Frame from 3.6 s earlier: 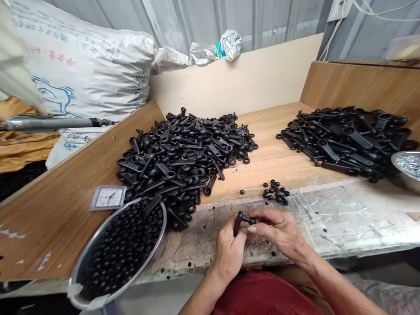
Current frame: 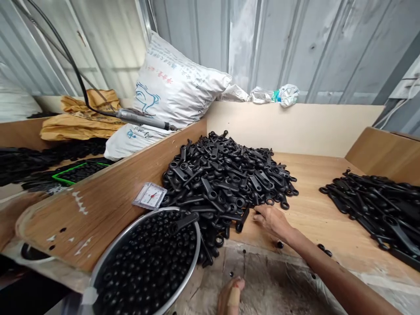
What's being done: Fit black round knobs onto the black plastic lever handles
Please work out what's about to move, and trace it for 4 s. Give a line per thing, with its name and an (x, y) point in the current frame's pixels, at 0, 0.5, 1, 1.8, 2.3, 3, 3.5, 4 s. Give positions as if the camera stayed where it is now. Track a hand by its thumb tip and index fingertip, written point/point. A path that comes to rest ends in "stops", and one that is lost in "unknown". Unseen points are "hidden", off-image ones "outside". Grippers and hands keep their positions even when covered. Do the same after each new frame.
black plastic lever handle: hidden (268, 307) outside (263, 285) (288, 286) (282, 290) (286, 293) hidden
black round knob: (280, 245) (280, 245) (280, 245) (291, 280) (313, 294) (307, 298) hidden hidden
right hand: (257, 215)/(255, 218) (296, 312)/(284, 308) (309, 298)/(303, 305) (296, 279)/(293, 277) (325, 295)/(312, 290) (317, 303)/(301, 290) (306, 283)/(297, 275) (290, 266)/(278, 252)

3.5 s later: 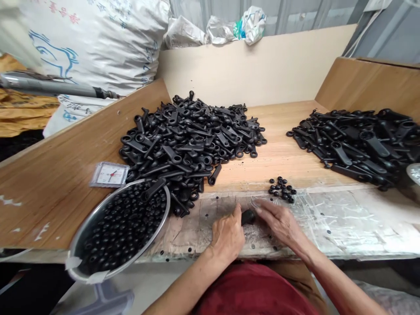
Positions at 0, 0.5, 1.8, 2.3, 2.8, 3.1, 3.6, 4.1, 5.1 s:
black plastic lever handle: (155, 187) (155, 187) (155, 187) (155, 187) (155, 187) (159, 191) (168, 199) (182, 212) (242, 259)
left hand: (234, 226)/(238, 205) (235, 220)/(240, 222) (208, 239)/(201, 216) unknown
right hand: (256, 206)/(251, 203) (245, 199)/(238, 192) (293, 190)/(292, 194) unknown

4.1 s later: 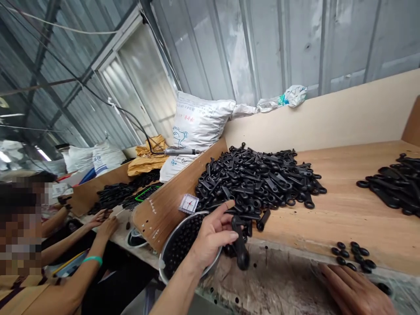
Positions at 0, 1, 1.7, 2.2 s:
black plastic lever handle: (240, 243) outside (278, 270) (273, 263)
black round knob: hidden (329, 306) (303, 280) (285, 264)
left hand: (235, 234)/(234, 202) outside (285, 278)/(291, 267) (277, 269)/(277, 250)
right hand: (336, 286)/(318, 270) (325, 311)/(319, 300) (305, 283)/(298, 275) (287, 264)/(284, 261)

